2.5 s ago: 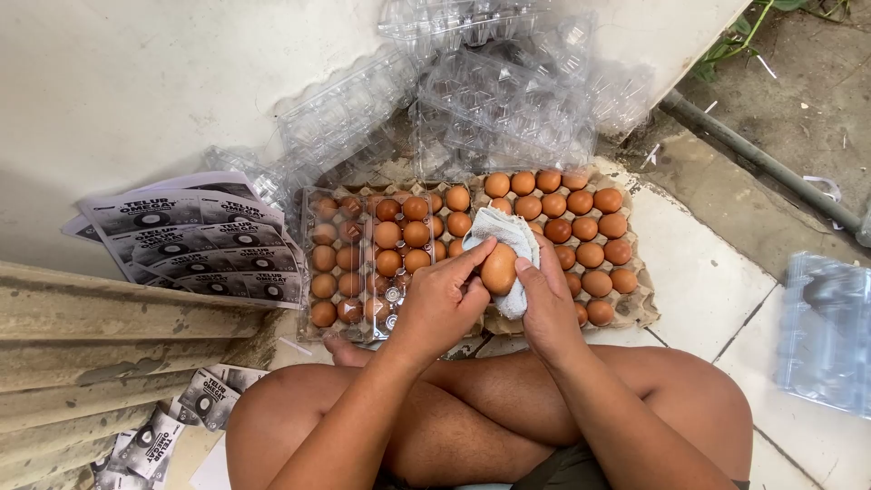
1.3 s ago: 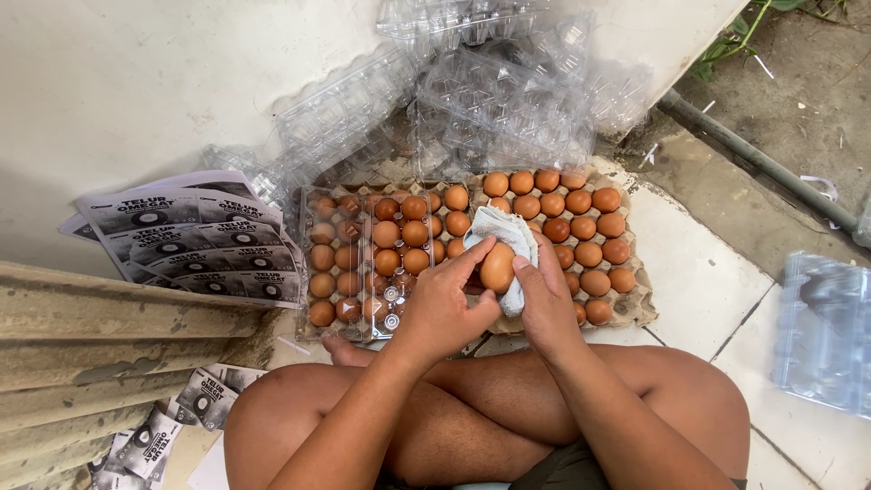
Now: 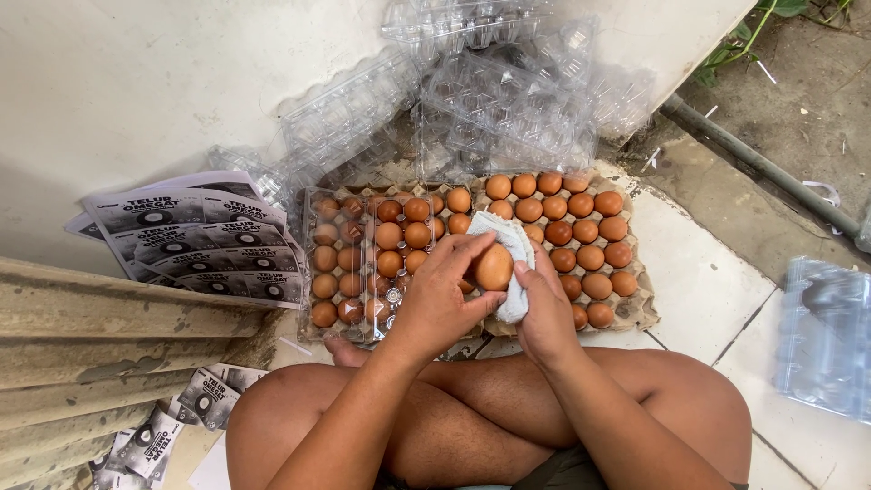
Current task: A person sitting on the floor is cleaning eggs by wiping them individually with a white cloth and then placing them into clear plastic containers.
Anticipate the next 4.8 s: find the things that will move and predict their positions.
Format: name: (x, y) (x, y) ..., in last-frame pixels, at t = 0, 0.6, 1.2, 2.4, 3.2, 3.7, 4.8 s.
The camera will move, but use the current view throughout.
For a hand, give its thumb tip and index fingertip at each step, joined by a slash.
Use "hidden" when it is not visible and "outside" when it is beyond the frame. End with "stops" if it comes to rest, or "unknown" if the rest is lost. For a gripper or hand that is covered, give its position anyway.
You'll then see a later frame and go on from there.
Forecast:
white cloth: (509, 253) (507, 263) (510, 307) (512, 308) (529, 253) (503, 252) (545, 268)
brown egg: (493, 267) (497, 273) (494, 279) (496, 272) (487, 257) (486, 268) (477, 293)
left hand: (502, 294)/(496, 233) (492, 301)/(504, 246) (482, 297)/(503, 260) (478, 292)/(503, 251) (494, 276)/(477, 227) (500, 278)/(492, 242) (462, 274)/(490, 265)
right hand: (523, 265)/(518, 234) (507, 267)/(498, 235) (507, 269)/(481, 254) (509, 257)/(479, 260) (545, 264)/(542, 229) (521, 284)/(518, 236) (580, 258)/(564, 254)

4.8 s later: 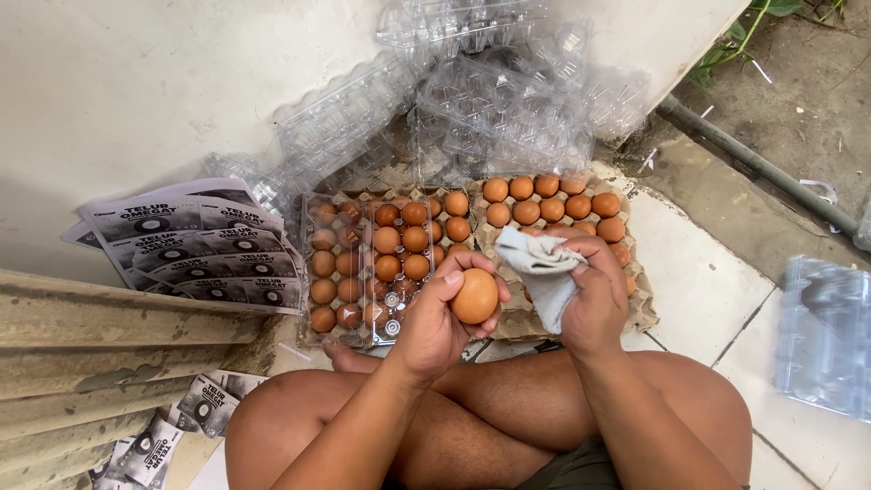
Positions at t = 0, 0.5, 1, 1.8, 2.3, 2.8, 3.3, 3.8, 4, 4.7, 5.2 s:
white cloth: (542, 269) (494, 315) (494, 311) (506, 316) (507, 311) (502, 296) (500, 289) (500, 291) (499, 296) (488, 276) (496, 259)
brown egg: (474, 295) (462, 277) (466, 276) (474, 285) (474, 277) (470, 267) (470, 264) (471, 266) (473, 267) (465, 274) (493, 301)
left hand: (459, 276)/(487, 268) (451, 274)/(472, 254) (454, 270)/(473, 254) (461, 287)/(479, 265) (462, 281)/(476, 259) (463, 273)/(473, 252) (467, 283)/(474, 248) (467, 287)/(476, 247) (469, 285)/(479, 246) (466, 265)/(472, 256) (492, 282)/(491, 282)
right hand: (577, 260)/(560, 255) (489, 317)/(494, 265) (480, 319)/(487, 269) (483, 312)/(501, 285) (477, 297)/(492, 297) (476, 290)/(487, 283) (478, 285)/(492, 261) (476, 290)/(492, 270) (476, 290)/(488, 284) (488, 293)/(491, 247) (518, 274)/(507, 235)

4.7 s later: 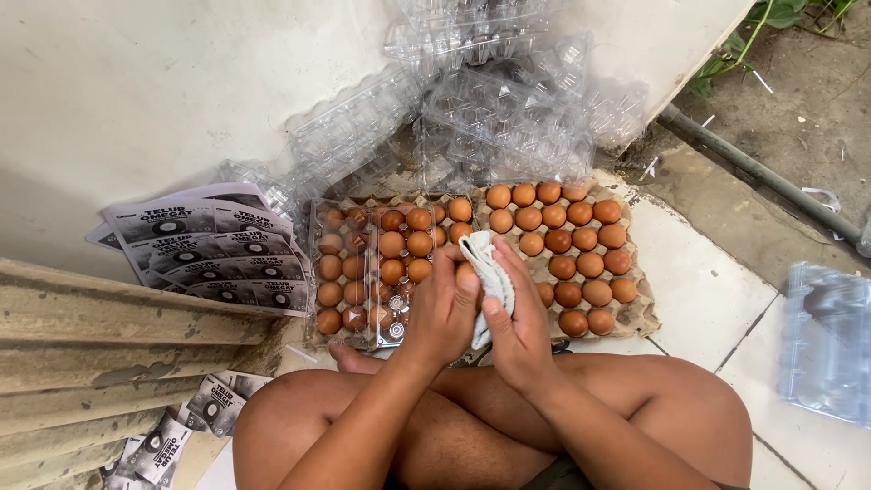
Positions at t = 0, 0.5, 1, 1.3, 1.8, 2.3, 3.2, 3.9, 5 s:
white cloth: (489, 278) (497, 262) (502, 252) (512, 252) (505, 258) (492, 257) (549, 225) (548, 227) (484, 265)
brown egg: (467, 276) (488, 305) (499, 288) (491, 288) (490, 292) (473, 321) (394, 299) (385, 302) (385, 302)
brown egg: hidden hidden hidden hidden hidden hidden (463, 287) hidden (466, 259)
left hand: (467, 266)/(474, 259) (492, 283)/(493, 284) (522, 294)/(512, 266) (508, 308)/(498, 268) (517, 292)/(500, 279) (502, 286)/(493, 305) (380, 297)/(379, 294) (468, 291)/(470, 279) (466, 261)/(473, 253)
right hand: (489, 293)/(492, 249) (518, 277)/(507, 239) (529, 267)/(522, 246) (537, 258)/(530, 234) (539, 279)/(528, 250) (526, 265)/(520, 231) (585, 223)/(584, 203) (581, 222)/(578, 204) (484, 297)/(489, 255)

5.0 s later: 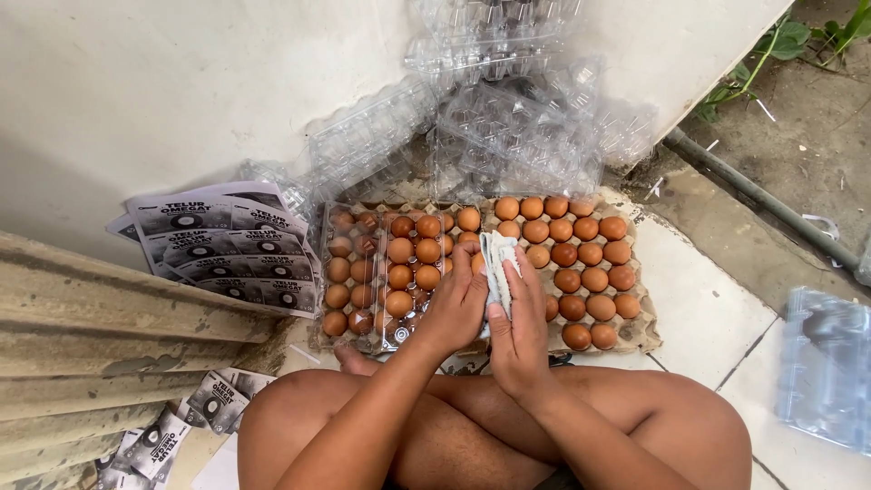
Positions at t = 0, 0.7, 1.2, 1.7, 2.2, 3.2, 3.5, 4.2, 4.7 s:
white cloth: (497, 269) (513, 265) (508, 269) (503, 271) (511, 269) (514, 266) (522, 256) (519, 265) (508, 265)
brown egg: (478, 264) (503, 283) (490, 270) (486, 265) (499, 288) (499, 280) (513, 284) (497, 263) (499, 301)
left hand: (480, 265)/(486, 257) (517, 284)/(512, 282) (502, 272)/(502, 267) (492, 265)/(495, 259) (515, 283)/(510, 286) (512, 285)/(510, 275) (519, 285)/(521, 268) (507, 264)/(502, 242) (506, 268)/(511, 269)
right hand: (496, 301)/(503, 260) (526, 273)/(516, 245) (509, 286)/(512, 248) (493, 306)/(519, 261) (523, 285)/(528, 246) (515, 282)/(524, 239) (544, 271)/(542, 244) (515, 302)/(538, 256) (519, 291)/(517, 251)

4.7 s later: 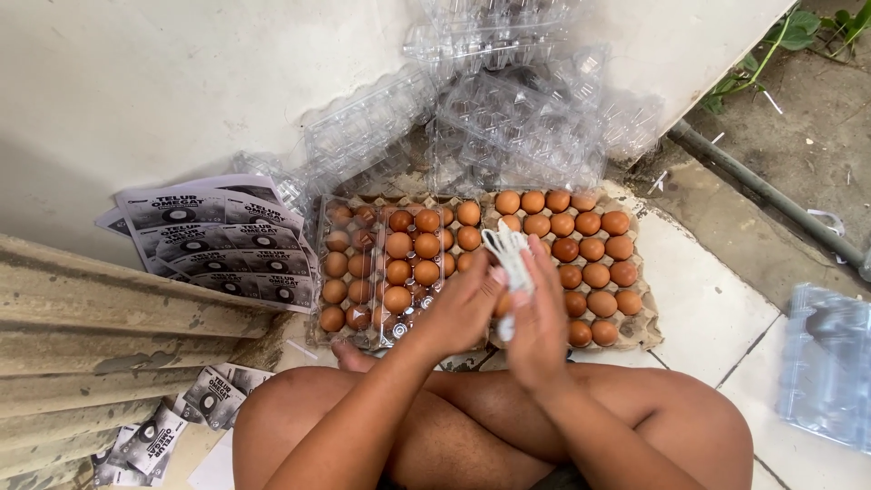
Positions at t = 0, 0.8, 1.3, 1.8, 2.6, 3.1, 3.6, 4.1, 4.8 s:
white cloth: (510, 264) (508, 268) (526, 263) (555, 245) (562, 248) (539, 264) (517, 269) (520, 289) (534, 283)
brown egg: (501, 299) (503, 284) (504, 276) (496, 270) (506, 265) (518, 279) (490, 267) (497, 286) (513, 283)
left hand: (508, 267)/(513, 268) (496, 272)/(506, 274) (501, 260)/(509, 252) (498, 290)/(503, 244) (521, 286)/(500, 240) (526, 299)/(526, 257) (497, 278)/(498, 247) (507, 302)/(496, 268) (516, 302)/(515, 262)
right hand: (522, 291)/(520, 250) (511, 307)/(521, 255) (540, 276)/(545, 241) (588, 247)/(592, 223) (599, 262)/(592, 233) (547, 292)/(551, 246) (502, 327)/(526, 239) (493, 324)/(508, 263) (502, 303)/(526, 257)

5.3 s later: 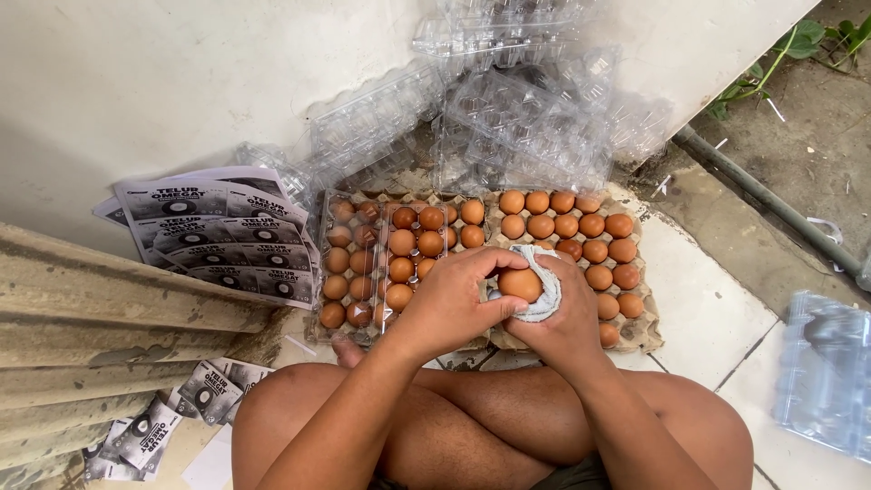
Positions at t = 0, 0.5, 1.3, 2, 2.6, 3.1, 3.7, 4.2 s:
brown egg: (520, 283) (529, 277) (518, 281) (511, 280) (498, 254) (522, 267) (512, 262) (520, 263)
left hand: (526, 304)/(526, 263) (528, 291)/(524, 256) (526, 303)/(524, 263) (527, 297)/(521, 253) (503, 272)/(491, 231) (537, 288)/(526, 256) (531, 282)/(508, 244) (540, 286)/(512, 246)
right hand: (509, 307)/(537, 262) (515, 301)/(546, 256) (503, 305)/(538, 260) (507, 302)/(534, 261) (531, 305)/(575, 248) (553, 281)/(560, 235) (550, 274)/(547, 235) (566, 282)/(557, 254)

